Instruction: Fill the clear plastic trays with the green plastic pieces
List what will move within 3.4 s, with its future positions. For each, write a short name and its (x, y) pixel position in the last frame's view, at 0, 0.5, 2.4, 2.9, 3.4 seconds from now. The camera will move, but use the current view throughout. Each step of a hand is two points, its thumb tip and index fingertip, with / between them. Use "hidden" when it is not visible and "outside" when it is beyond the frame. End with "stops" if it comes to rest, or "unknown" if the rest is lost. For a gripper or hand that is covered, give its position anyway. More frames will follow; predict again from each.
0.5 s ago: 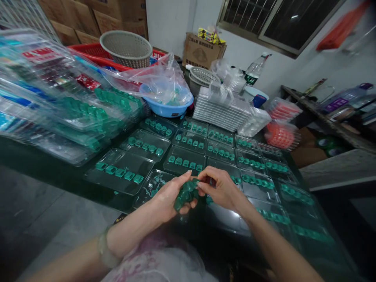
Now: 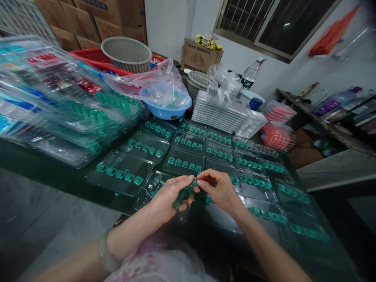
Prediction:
handful of green plastic pieces: (183, 197) (184, 197) (180, 178) stops
green plastic piece: (194, 183) (194, 183) (252, 145) (253, 145) (248, 145)
left hand: (194, 176)/(196, 184) (195, 176)/(196, 178) (187, 166)/(185, 164) unknown
right hand: (199, 182)/(197, 182) (197, 186)/(197, 189) (253, 141)/(254, 143) (253, 143)/(255, 144) (248, 143)/(250, 144)

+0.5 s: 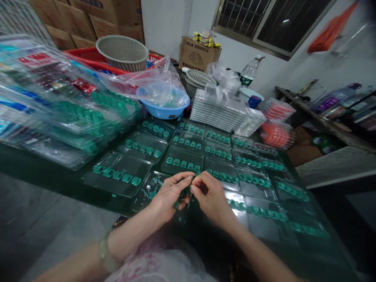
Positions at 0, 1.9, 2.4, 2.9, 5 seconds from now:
handful of green plastic pieces: (182, 197) (178, 178) (178, 179) (179, 179) (181, 181)
green plastic piece: (192, 183) (250, 143) (252, 144) (247, 144) hidden
left hand: (193, 176)/(194, 178) (185, 166)/(184, 164) unknown
right hand: (195, 186)/(195, 189) (252, 140)/(253, 141) (252, 141)/(254, 142) (247, 141)/(249, 143) unknown

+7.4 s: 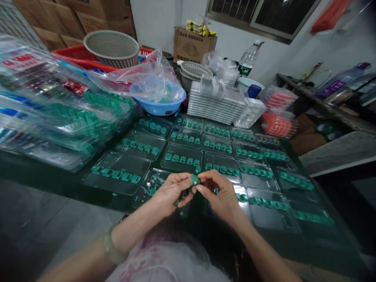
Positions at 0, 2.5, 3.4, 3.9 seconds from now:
handful of green plastic pieces: (182, 196) (183, 176) (184, 200) (186, 189)
left hand: (196, 178)/(198, 186) (187, 161)/(195, 165) (197, 184)/(201, 187) (203, 189)/(197, 192)

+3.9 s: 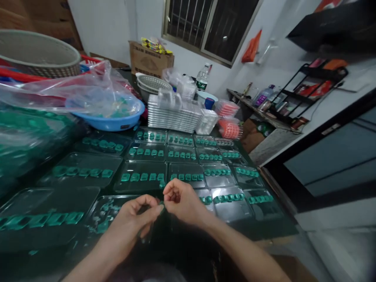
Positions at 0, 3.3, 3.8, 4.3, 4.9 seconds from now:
handful of green plastic pieces: (143, 213) hidden hidden (170, 195) (164, 202)
right hand: (167, 205)/(165, 196) (239, 153)/(240, 154) (238, 152)/(240, 154) (229, 151)/(230, 147) (175, 201)/(174, 200)

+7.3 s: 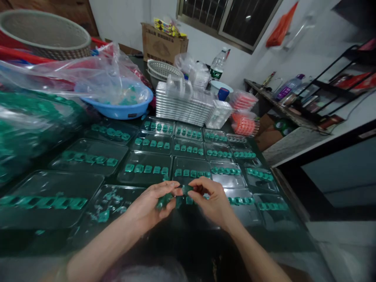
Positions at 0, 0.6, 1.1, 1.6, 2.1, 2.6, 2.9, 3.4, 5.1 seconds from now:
handful of green plastic pieces: (164, 201) (161, 187) (161, 185) (162, 181) (157, 195) hidden hidden hidden hidden
green plastic piece: (186, 190) (234, 135) (232, 135) hidden hidden hidden hidden hidden hidden
green plastic piece: hidden hidden hidden hidden (169, 183) (168, 195) (165, 195) (162, 198) (238, 136)
left hand: (177, 186)/(178, 184) (168, 180)/(169, 174) (168, 177)/(169, 176) (168, 172)/(170, 173) (167, 181)/(170, 178) (170, 197)/(171, 197) (166, 197)/(170, 197) (166, 196)/(163, 206) unknown
right hand: (192, 191)/(190, 188) (234, 133)/(234, 134) (232, 135)/(234, 136) (230, 136)/(233, 137) (184, 175)/(181, 169) (171, 193)/(172, 189) (166, 199)/(168, 192) (168, 199)/(163, 194) (238, 134)/(240, 135)

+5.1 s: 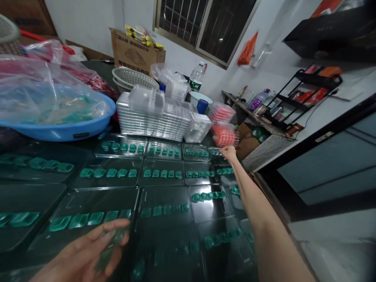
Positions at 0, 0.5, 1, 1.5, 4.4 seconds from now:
green plastic piece: hidden hidden (117, 237) (108, 260) (220, 151)
right hand: (221, 149)/(222, 150) (219, 149)/(220, 150) (216, 151)/(218, 153) (171, 195)/(170, 182) (218, 151)/(219, 152)

